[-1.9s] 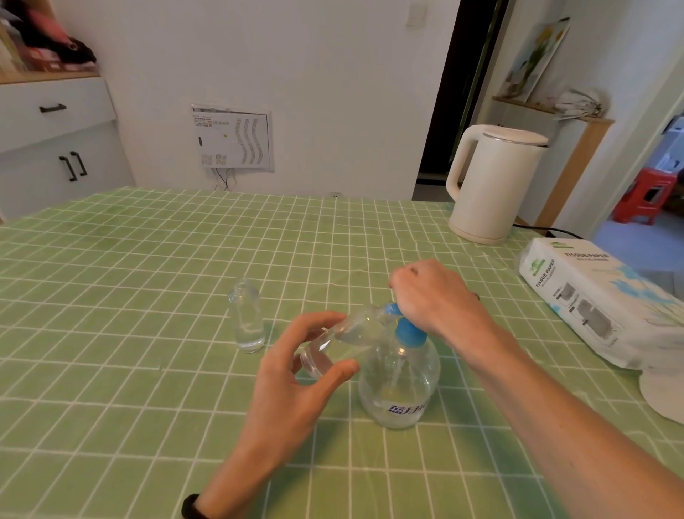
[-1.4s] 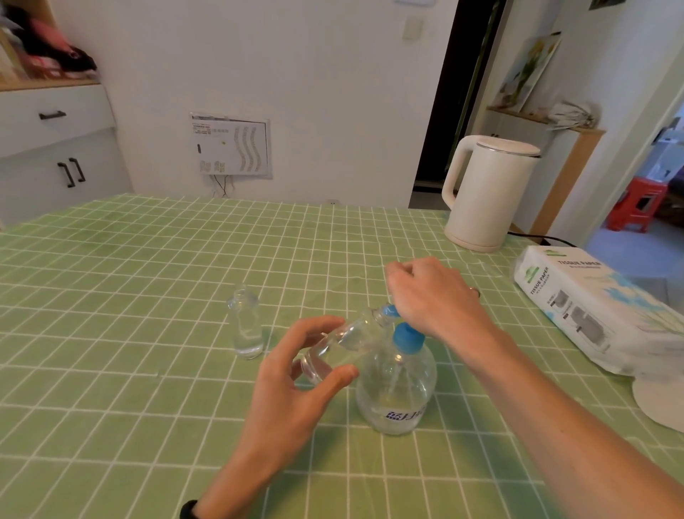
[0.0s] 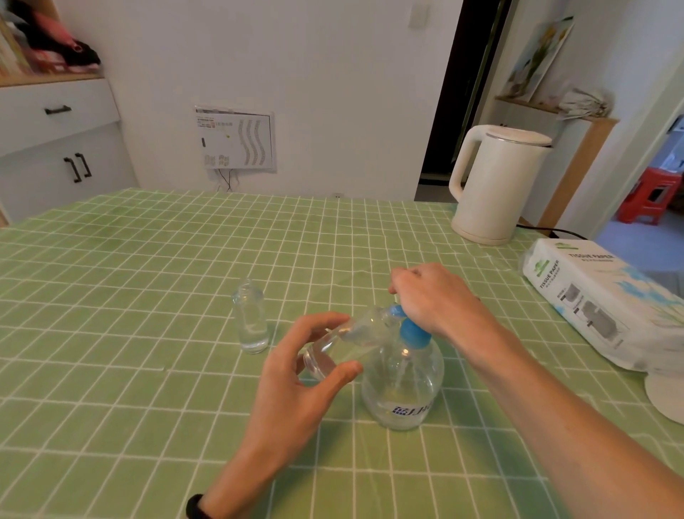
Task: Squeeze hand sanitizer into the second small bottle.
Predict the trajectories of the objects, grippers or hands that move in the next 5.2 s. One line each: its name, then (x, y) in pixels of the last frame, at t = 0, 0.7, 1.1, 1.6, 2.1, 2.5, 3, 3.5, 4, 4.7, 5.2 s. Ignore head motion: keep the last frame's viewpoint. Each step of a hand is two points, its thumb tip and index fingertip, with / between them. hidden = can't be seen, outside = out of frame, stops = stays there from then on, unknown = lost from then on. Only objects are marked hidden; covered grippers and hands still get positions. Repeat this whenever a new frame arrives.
right hand: (396, 274)/(389, 297) (396, 275)/(405, 302) (402, 260)/(410, 297) (403, 256)/(414, 293) (400, 270)/(414, 298) (398, 272)/(414, 298) (401, 262)/(414, 293) (402, 259)/(416, 295) (399, 273)/(402, 312) (396, 275)/(398, 310) (401, 253)/(366, 289)

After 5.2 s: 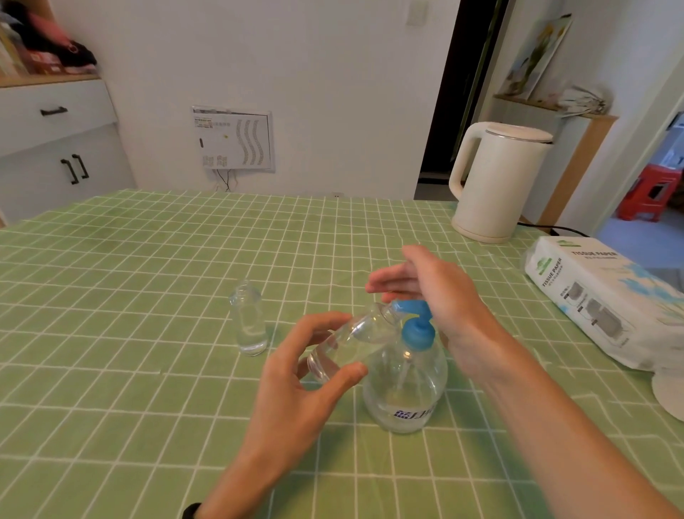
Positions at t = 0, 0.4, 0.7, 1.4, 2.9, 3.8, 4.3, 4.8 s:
right hand: (402, 252)/(366, 288) (432, 289)/(409, 354) (428, 300)/(392, 342) (423, 298)/(399, 354) (431, 288)/(403, 354) (407, 252)/(391, 285) (401, 268)/(392, 294) (396, 273)/(393, 298)

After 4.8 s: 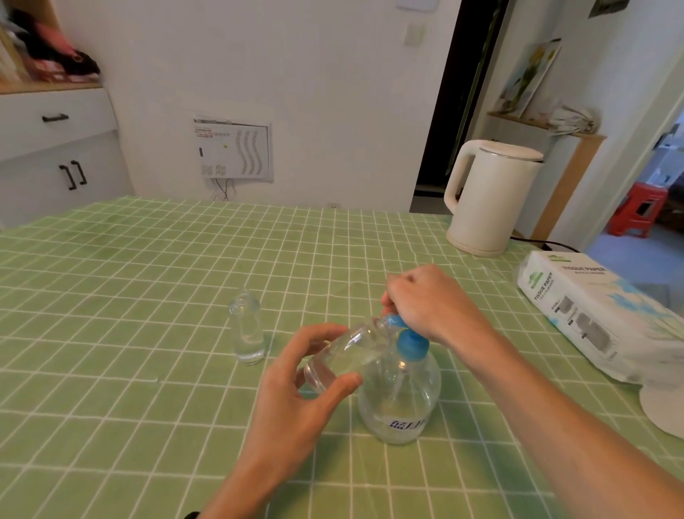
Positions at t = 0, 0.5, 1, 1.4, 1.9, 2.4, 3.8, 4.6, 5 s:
right hand: (393, 284)/(389, 309) (409, 259)/(412, 303) (401, 254)/(406, 244) (401, 248)/(406, 242) (399, 255)/(398, 251) (399, 257)/(394, 263) (397, 252)/(397, 290) (399, 264)/(399, 293) (398, 257)/(399, 293)

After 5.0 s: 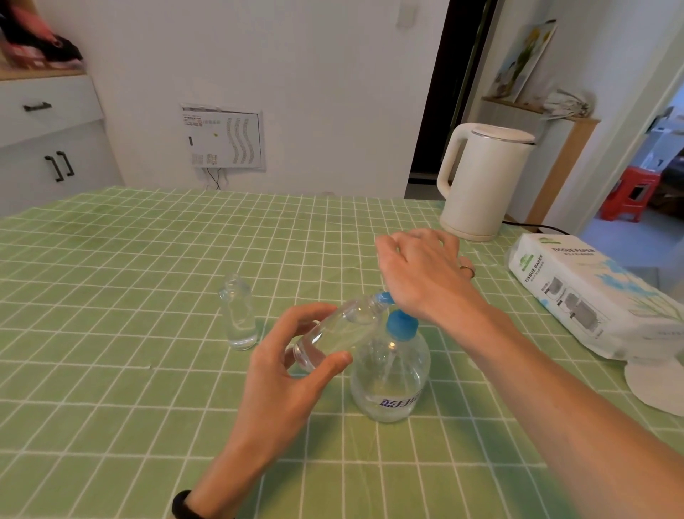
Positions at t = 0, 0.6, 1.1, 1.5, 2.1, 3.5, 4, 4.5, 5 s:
right hand: (387, 239)/(389, 275) (380, 243)/(375, 265) (381, 248)/(376, 267) (383, 249)/(382, 282) (387, 253)/(393, 287) (390, 245)/(397, 286) (392, 251)/(393, 285) (387, 244)/(390, 270) (392, 249)/(396, 282)

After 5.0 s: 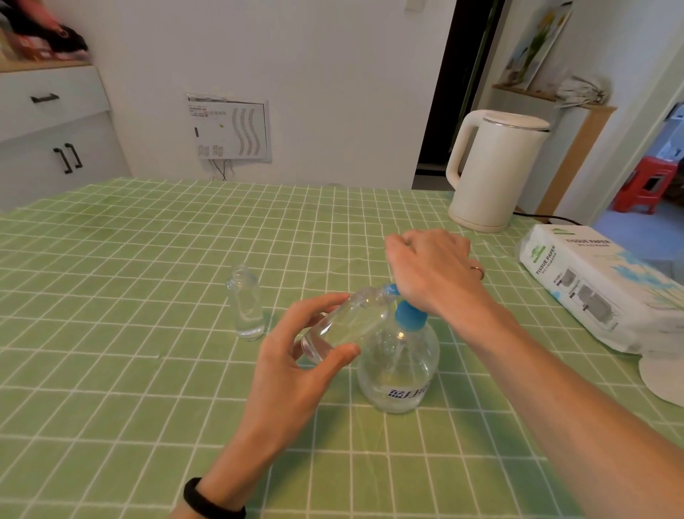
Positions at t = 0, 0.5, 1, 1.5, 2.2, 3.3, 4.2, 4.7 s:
sanitizer bottle with blue pump: (399, 358) (399, 359) (401, 361) (400, 360) (400, 360) (399, 358) (386, 353) (389, 356)
right hand: (401, 239)/(405, 272) (404, 235)/(404, 273) (397, 227)/(389, 257) (401, 238)/(402, 276) (401, 229)/(403, 271) (398, 229)/(409, 269) (424, 279)/(383, 321) (425, 272)/(384, 326)

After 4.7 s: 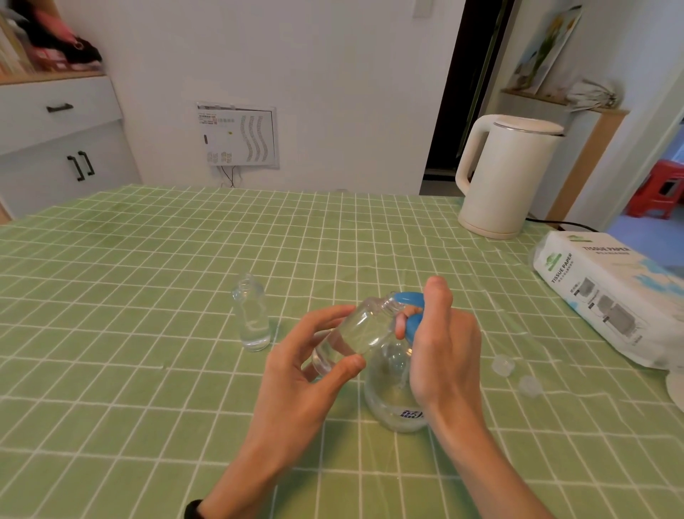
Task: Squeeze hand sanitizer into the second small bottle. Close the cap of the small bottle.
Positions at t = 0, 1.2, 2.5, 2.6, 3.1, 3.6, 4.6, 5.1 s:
small clear bottle: (358, 334) (322, 330) (344, 368) (344, 368) (349, 376) (345, 382) stops
sanitizer bottle with blue pump: (402, 376) (423, 328) (415, 310) stops
small translucent cap: (502, 366) (502, 366) (411, 369) (404, 368) (394, 353) (387, 355) (382, 349) (383, 356)
left hand: (362, 360)/(356, 312) (332, 355)/(321, 305) (347, 405)/(342, 345) (348, 404)/(343, 344) (356, 409)/(349, 346) (355, 409)/(351, 347) (358, 411)/(354, 345) (355, 414)/(352, 352)
right hand: (439, 283)/(394, 339) (449, 254)/(401, 273) (402, 376)/(396, 348) (396, 374)/(393, 344) (392, 363)/(381, 337) (388, 363)/(376, 346) (386, 353)/(376, 319) (380, 354)/(378, 343)

